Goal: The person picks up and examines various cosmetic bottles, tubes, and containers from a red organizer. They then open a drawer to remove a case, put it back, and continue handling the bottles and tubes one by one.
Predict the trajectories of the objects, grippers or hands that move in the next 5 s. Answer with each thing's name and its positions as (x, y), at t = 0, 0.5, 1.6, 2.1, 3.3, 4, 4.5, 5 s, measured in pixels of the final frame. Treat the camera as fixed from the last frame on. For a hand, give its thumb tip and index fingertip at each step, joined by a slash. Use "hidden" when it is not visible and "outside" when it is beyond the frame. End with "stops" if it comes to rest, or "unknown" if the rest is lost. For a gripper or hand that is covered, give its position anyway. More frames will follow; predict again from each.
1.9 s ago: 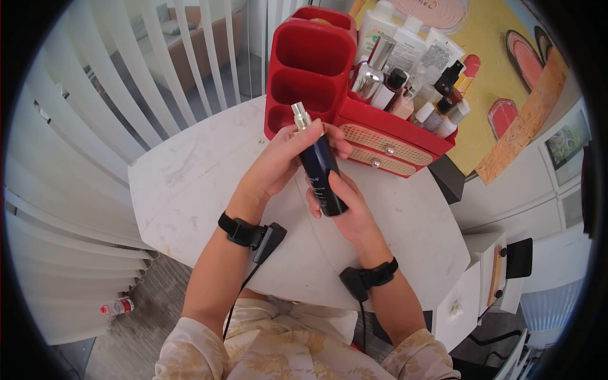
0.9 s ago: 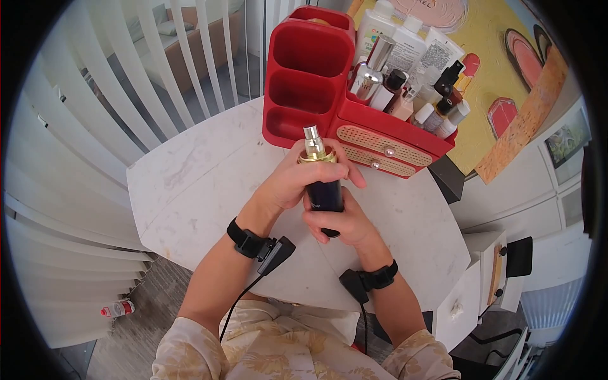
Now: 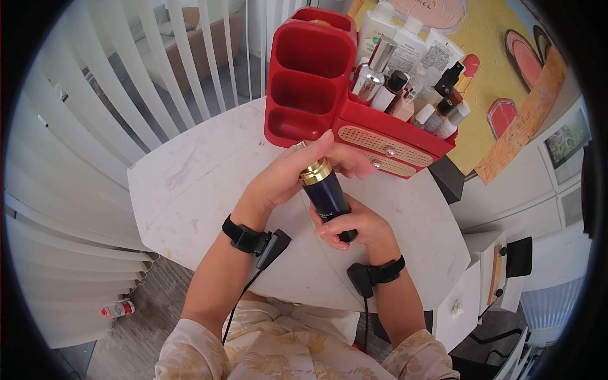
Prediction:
navy bottle with gold shoulder: (329, 199) (325, 184) (334, 177) (332, 177) (331, 176) (336, 170) (338, 171) (338, 186)
silver spray pump with dip tube: (306, 152) (304, 144) (328, 134) (323, 136) (304, 118) (254, 95) (227, 89) (228, 90)
left hand: (328, 129)/(364, 166) (325, 119)/(348, 159) (324, 136)/(330, 108) (316, 128)/(326, 109) (288, 109)/(297, 97) (234, 91)/(244, 79) (205, 88)/(217, 79) (204, 89)/(219, 79)
right hand: (323, 229)/(325, 226) (308, 208)/(321, 202) (308, 195)/(323, 189) (306, 196)/(320, 187) (310, 194)/(316, 174) (316, 185)/(327, 157) (317, 184)/(331, 155) (315, 195)/(328, 164)

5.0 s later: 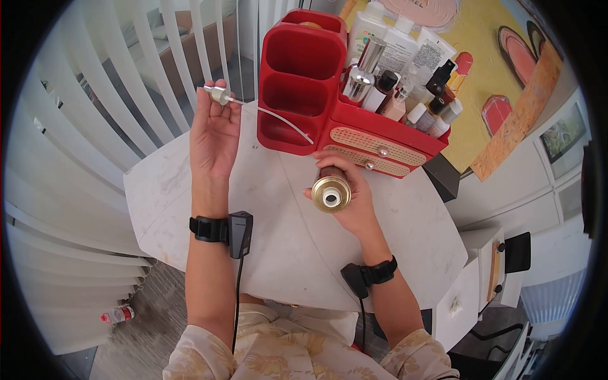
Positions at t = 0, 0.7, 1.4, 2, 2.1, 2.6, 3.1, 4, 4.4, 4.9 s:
navy bottle with gold shoulder: (331, 187) (330, 188) (331, 170) (327, 170) (326, 169) (327, 167) (317, 171) (325, 185) (329, 186) (331, 189)
silver spray pump with dip tube: (219, 95) (219, 96) (218, 96) (226, 98) (233, 100) (306, 134) (294, 125) (305, 134) (309, 135) (315, 137)
left hand: (195, 95)/(210, 84) (194, 95)/(208, 84) (192, 95)/(207, 83) (200, 95)/(213, 83) (209, 94)/(222, 81) (301, 128)/(304, 115) (287, 116)/(296, 104) (298, 124)/(307, 113) (301, 127)/(311, 117) (308, 129)/(318, 119)
right hand: (308, 197)/(319, 166) (308, 198)/(319, 167) (309, 185)/(327, 151) (308, 184)/(328, 149) (308, 184)/(328, 149) (309, 182)/(331, 157) (334, 164)/(317, 168) (342, 162)/(313, 168) stops

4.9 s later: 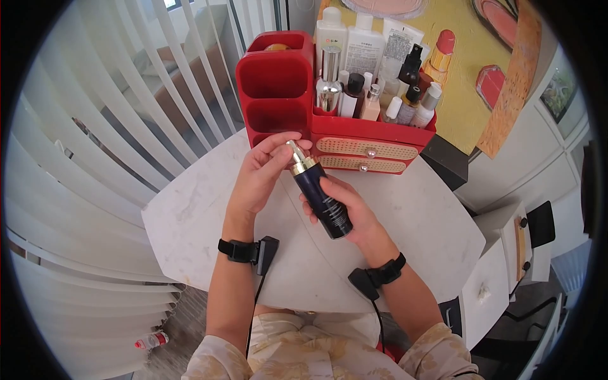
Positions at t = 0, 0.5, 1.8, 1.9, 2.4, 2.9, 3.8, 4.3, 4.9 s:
navy bottle with gold shoulder: (322, 199) (322, 202) (317, 197) (317, 198) (317, 198) (320, 192) (395, 195) (421, 173) (418, 172)
silver spray pump with dip tube: (297, 153) (301, 155) (304, 162) (303, 161) (304, 161) (314, 159) (420, 168) (443, 152) hidden
left hand: (288, 147)/(298, 135) (292, 149)/(303, 137) (306, 162)/(306, 145) (309, 162)/(307, 143) (306, 159)/(311, 155) (303, 158)/(312, 141) (289, 144)/(306, 144) stops
right hand: (329, 171)/(305, 180) (332, 169)/(304, 178) (305, 201)/(314, 173) (305, 201)/(314, 173) (306, 201)/(312, 174) (312, 199)/(315, 165) (392, 194)/(409, 168) (419, 168)/(434, 152) (437, 150)/(452, 133)

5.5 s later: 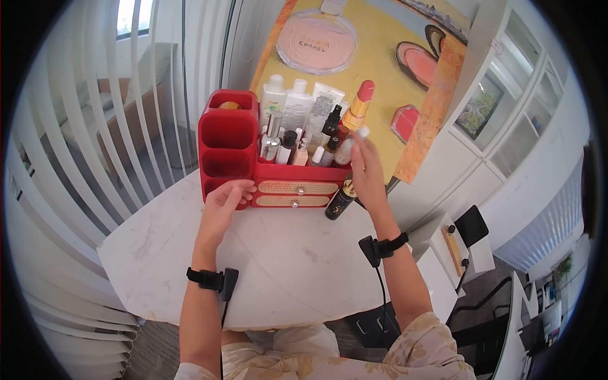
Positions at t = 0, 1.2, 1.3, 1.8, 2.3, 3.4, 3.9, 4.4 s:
small white bottle with silver collar: (350, 147) (253, 220) (253, 221) (262, 229) (356, 219) (348, 217) stops
yellow oil bottle with black cap: (329, 153) (329, 153) (329, 153) (329, 153) (329, 153) hidden (341, 175) (273, 218)
left hand: (240, 185)/(252, 185) (245, 187)/(255, 194) (246, 189)/(257, 195) (229, 180)/(250, 206) (225, 176)/(250, 204) (219, 173)/(250, 203) (222, 174)/(252, 203) (240, 183)/(259, 197)
right hand: (355, 149)/(356, 133) (263, 219)/(249, 212) (263, 221)/(249, 212) (261, 245)/(256, 224) (345, 227)/(353, 215) (318, 167)/(328, 142) (342, 159)/(339, 142) (281, 193)/(265, 226)

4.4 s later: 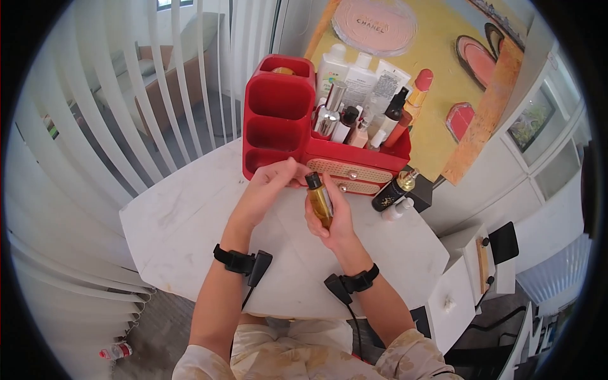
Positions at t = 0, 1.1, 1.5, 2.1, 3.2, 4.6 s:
yellow oil bottle with black cap: (320, 201) (256, 182) (238, 179) stops
shiny silver bottle: (328, 117) (328, 117) (328, 117) (328, 117) (316, 113) (300, 195)
left hand: (289, 157)/(308, 175) (266, 152)/(264, 156) (251, 166)/(238, 165) (273, 149)/(263, 143) (343, 62)/(343, 29) (286, 147)/(304, 153)
right hand: (333, 174)/(310, 209) (327, 187)/(310, 226) (329, 186)/(310, 226) (327, 187)/(307, 226) (327, 185)/(299, 215) (319, 191)/(294, 195)

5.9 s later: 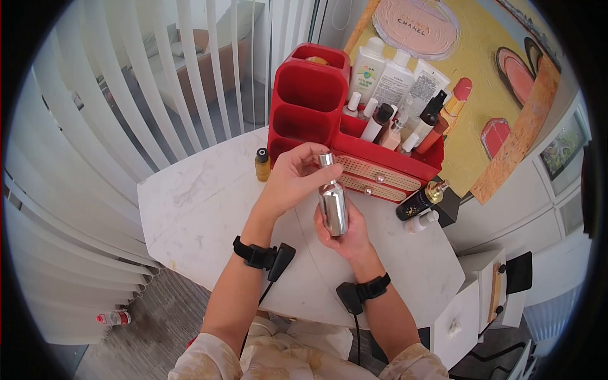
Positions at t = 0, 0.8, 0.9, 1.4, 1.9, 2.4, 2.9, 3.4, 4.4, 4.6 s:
shiny silver bottle: (333, 203) (334, 203) (332, 204) (255, 179) (246, 171) (250, 171) (258, 170) (271, 169) stops
brown bottle with black cap and white label: (376, 124) (376, 124) (376, 124) (376, 124) (376, 124) (376, 124) (376, 124) (376, 124) (323, 178) (319, 183)
left hand: (335, 169)/(333, 157) (332, 167)/(335, 164) (332, 172)/(334, 165) (254, 138)/(253, 142) (249, 143)/(242, 144) (251, 145)/(240, 141) (355, 140)/(352, 121) (399, 143)/(396, 123) (331, 142)/(345, 150) (323, 143)/(339, 155)
right hand: (346, 188)/(320, 213) (356, 183)/(320, 205) (356, 185)/(318, 197) (355, 184)/(317, 209) (356, 183)/(316, 208) (355, 184)/(316, 209) (355, 184)/(316, 209) (356, 185)/(316, 209) (351, 186)/(324, 196) (332, 195)/(318, 196)

